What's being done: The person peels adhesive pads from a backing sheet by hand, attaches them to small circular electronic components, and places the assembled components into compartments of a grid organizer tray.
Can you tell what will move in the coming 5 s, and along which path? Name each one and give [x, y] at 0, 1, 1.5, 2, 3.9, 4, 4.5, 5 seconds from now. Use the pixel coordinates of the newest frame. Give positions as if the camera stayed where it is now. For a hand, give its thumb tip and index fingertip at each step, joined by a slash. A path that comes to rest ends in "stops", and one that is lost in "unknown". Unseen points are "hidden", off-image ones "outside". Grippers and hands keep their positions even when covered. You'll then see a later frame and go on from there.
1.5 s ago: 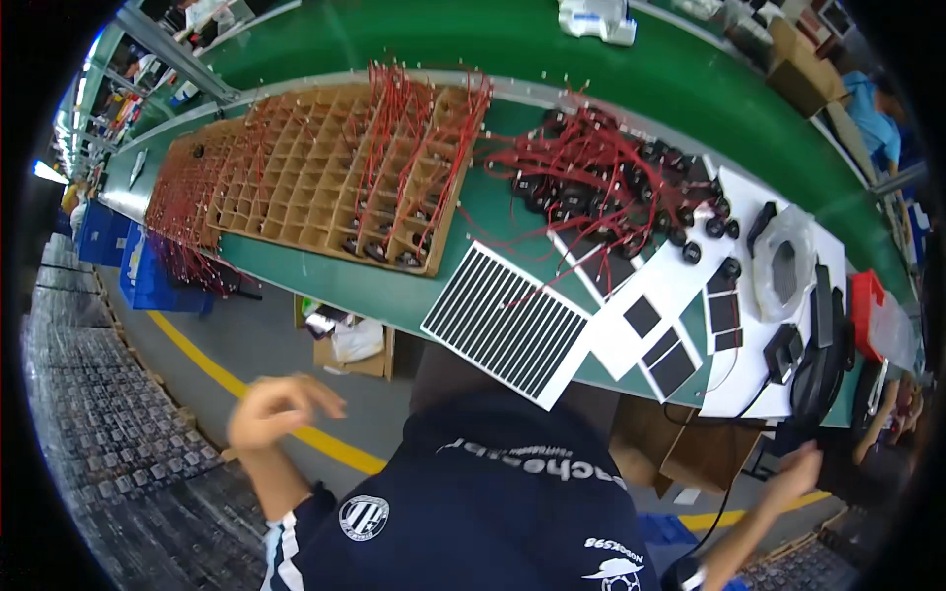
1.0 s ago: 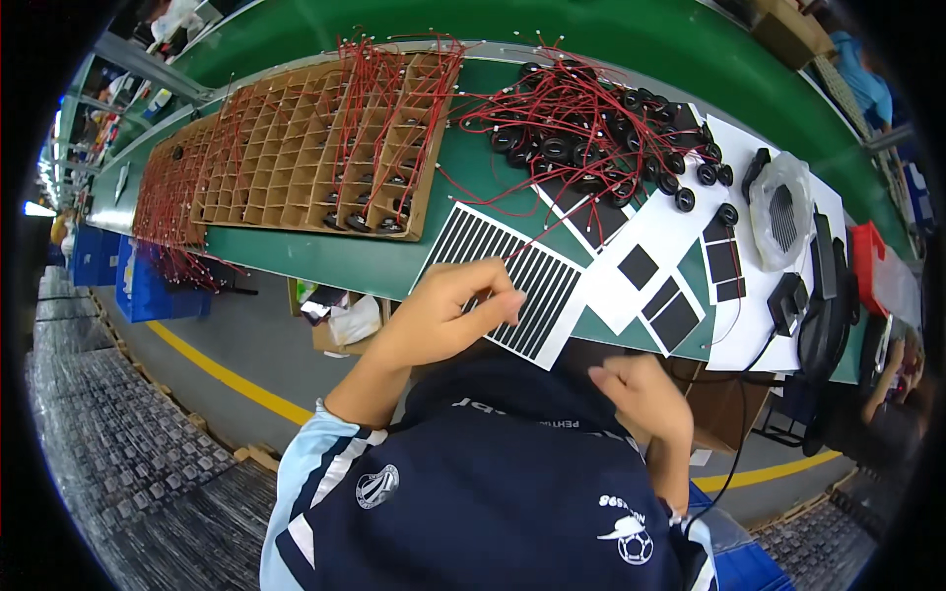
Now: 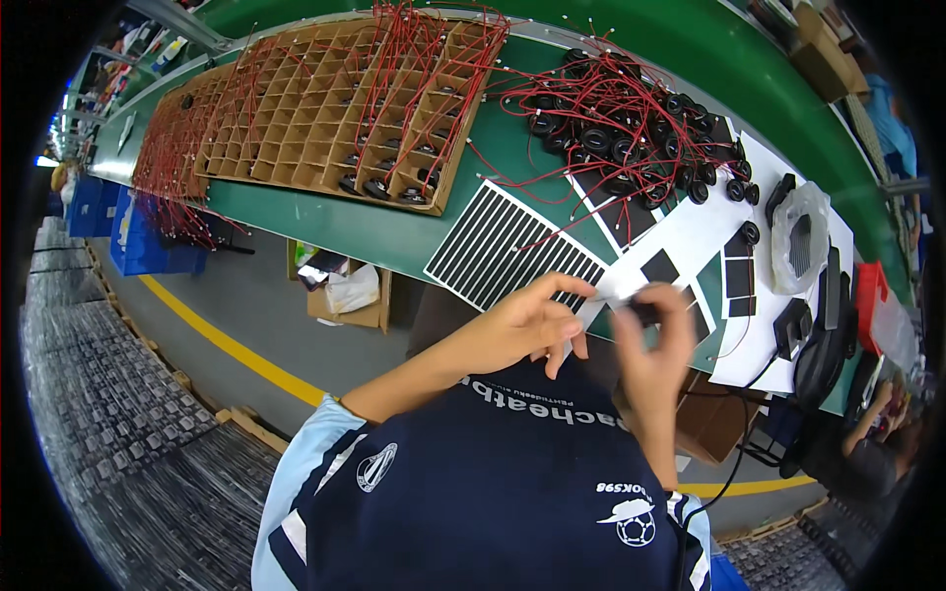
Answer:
small round black speaker with red wire: [643, 312] [549, 269] [546, 268] [545, 267] hidden [544, 271] stops
thin black adhesive strip: [587, 291] [587, 291] [587, 291] [587, 291] [572, 316] [570, 317] stops
left hand: [578, 324]/[590, 304] [554, 298]/[561, 259] stops
right hand: [618, 318]/[636, 298] [597, 292]/[608, 272] [595, 289]/[609, 273] [596, 288]/[611, 280] [607, 292]/[612, 281] [606, 293]/[612, 282] [607, 297]/[611, 293] [611, 306]/[616, 292]

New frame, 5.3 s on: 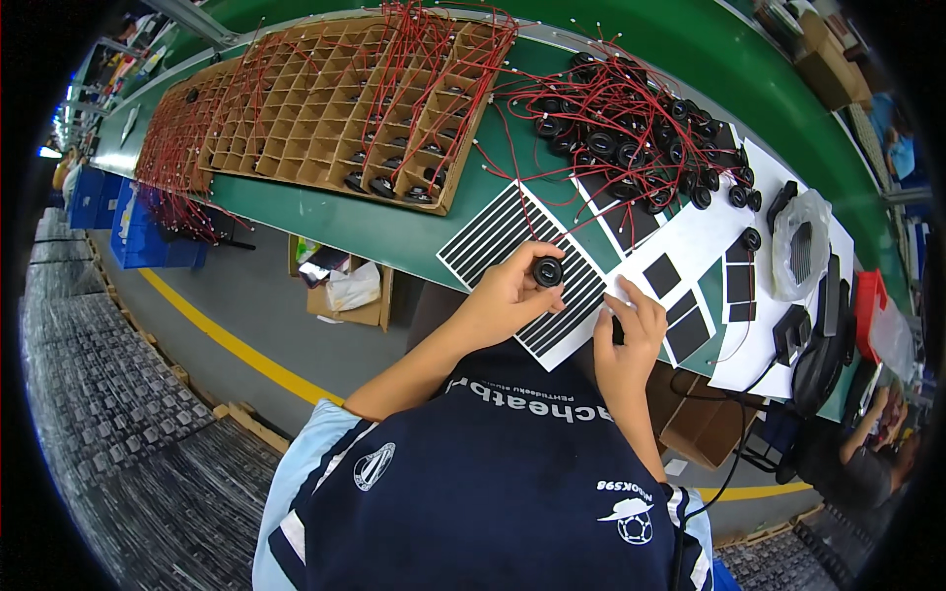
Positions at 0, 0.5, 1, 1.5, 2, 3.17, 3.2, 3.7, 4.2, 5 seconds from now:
small round black speaker with red wire: [547, 270] [546, 268] [548, 268] [548, 267] [548, 268] [531, 357] [531, 358] [528, 382] [525, 370] hidden
thin black adhesive strip: [572, 325] [588, 334] [582, 318] [582, 323] [616, 312] [592, 338] [593, 338] [587, 369] [583, 360] [599, 353]
left hand: [559, 292]/[561, 258] [554, 289]/[559, 256] [556, 290]/[560, 256] [556, 290]/[560, 254] [558, 290]/[561, 255] [550, 367]/[549, 362] [548, 368]/[548, 364] [542, 395]/[549, 393] [555, 388]/[536, 386] [559, 373]/[537, 388]
right hand: [606, 315]/[612, 302] [624, 316]/[629, 333] [606, 327]/[618, 305] [614, 324]/[620, 317] [644, 314]/[649, 312] [629, 331]/[620, 345] [628, 330]/[619, 344] [636, 322]/[625, 334] unknown

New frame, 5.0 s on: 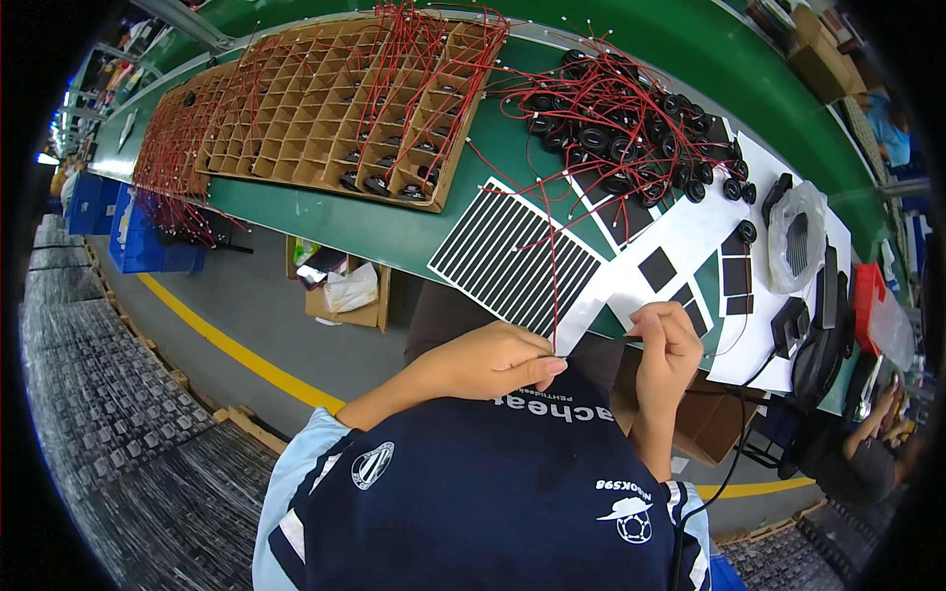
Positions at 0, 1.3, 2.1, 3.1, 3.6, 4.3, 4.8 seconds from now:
small round black speaker with red wire: hidden hidden [527, 362] [526, 362] [525, 362] [523, 360] [520, 343]
thin black adhesive strip: [596, 347] [557, 354] [570, 347] [564, 348] [564, 343] [563, 342] [561, 353]
left hand: [556, 368]/[534, 384] [559, 372]/[535, 379] [556, 386]/[547, 378] [558, 346]/[547, 373] [555, 338]/[547, 371] [555, 335]/[551, 366] [552, 355]/[538, 364]
right hand: [651, 313]/[637, 333] [566, 357]/[573, 350] [582, 346]/[591, 341] [572, 349]/[583, 343] [569, 349]/[583, 340] [567, 348]/[580, 337] [571, 355]/[589, 333]

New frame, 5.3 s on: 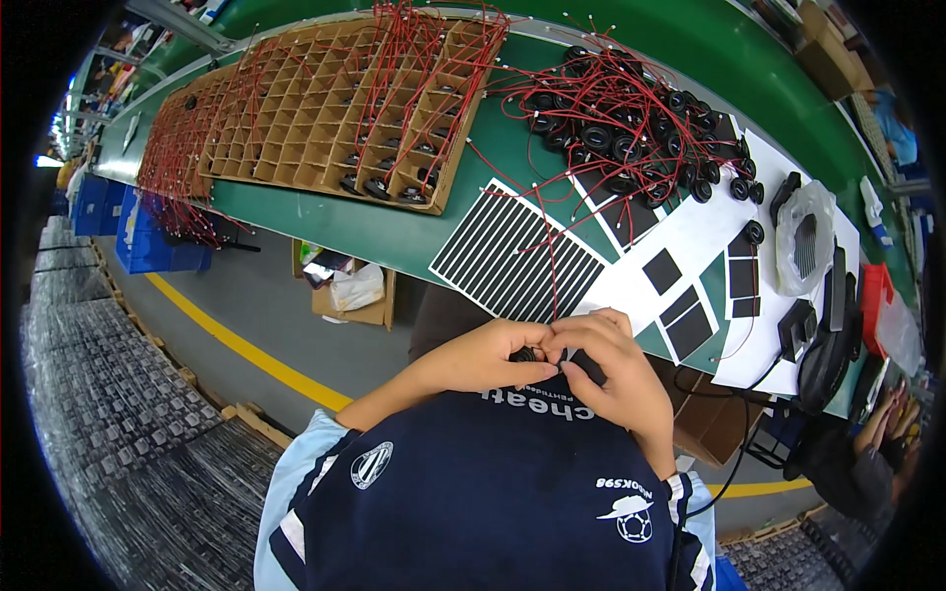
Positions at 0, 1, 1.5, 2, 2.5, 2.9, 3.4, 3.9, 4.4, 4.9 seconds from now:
small round black speaker with red wire: [523, 355] [520, 347] [515, 337] [526, 339] [534, 350] [535, 353] [523, 355] [517, 348] stops
thin black adhesive strip: [563, 359] [571, 343] [580, 340] [578, 341] [552, 350] [551, 352] [560, 361] [557, 366] [553, 376] [558, 361]
left hand: [552, 375]/[551, 368] [549, 360]/[562, 350] [540, 350]/[552, 330] [526, 357]/[548, 327] [554, 371]/[547, 344] [554, 371]/[547, 346] [554, 371]/[543, 359] [553, 368]/[538, 360] [550, 370]/[538, 363] [550, 359]/[542, 351]
right hand: [572, 368]/[563, 347] [574, 351]/[581, 343] [587, 346]/[592, 338] [586, 345]/[585, 337] [560, 351]/[567, 354] [560, 354]/[567, 364] [564, 360]/[565, 372] [561, 375]/[563, 375] [555, 394]/[550, 369] [558, 371]/[557, 368]

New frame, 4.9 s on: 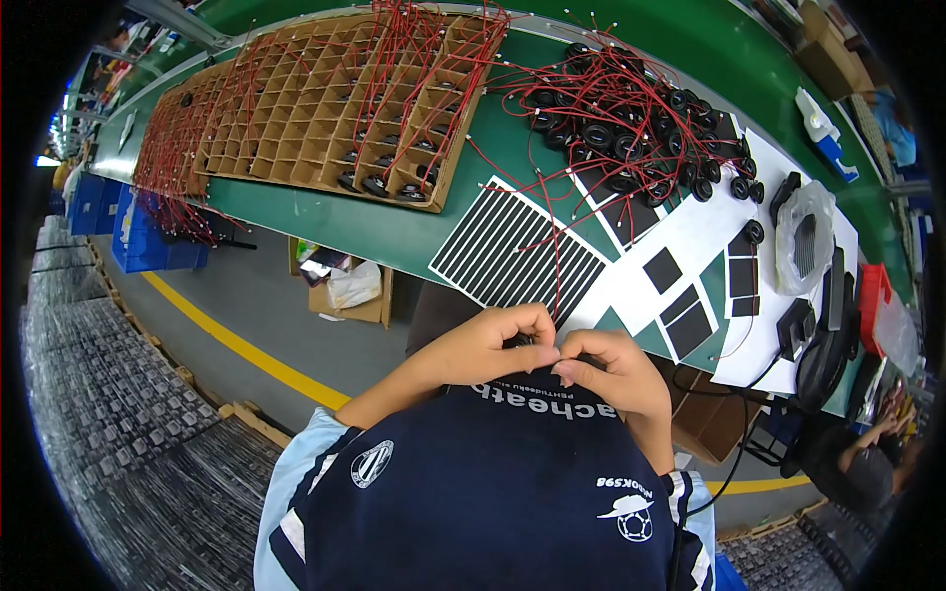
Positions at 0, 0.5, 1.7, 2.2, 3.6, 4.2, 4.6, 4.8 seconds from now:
small round black speaker with red wire: [517, 341] [530, 329] [543, 331] stops
left hand: [552, 358]/[543, 350] [523, 348]/[546, 319] [542, 354]/[561, 316] stops

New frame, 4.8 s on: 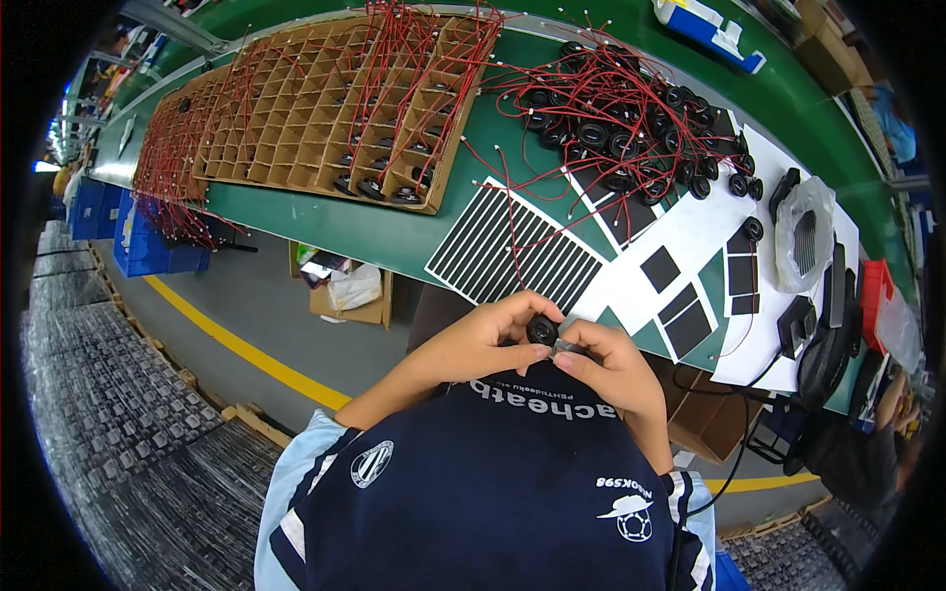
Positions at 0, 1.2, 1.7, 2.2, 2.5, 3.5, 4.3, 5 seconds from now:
thin black adhesive strip: [566, 347] [566, 348] [565, 348] [566, 348] [564, 348] [563, 346] [561, 343] [550, 328]
left hand: [545, 353]/[559, 319] [541, 355]/[560, 319] [543, 355]/[560, 320] [543, 355]/[562, 321] [542, 355]/[560, 319] [545, 354]/[559, 319] [544, 351]/[558, 316] [544, 329]/[557, 306]
right hand: [558, 361]/[564, 362] [558, 359]/[563, 361] [557, 359]/[564, 363] [558, 360]/[563, 362] [558, 359]/[562, 362] [556, 357]/[563, 361] [557, 354]/[565, 361] [585, 333]/[563, 353]

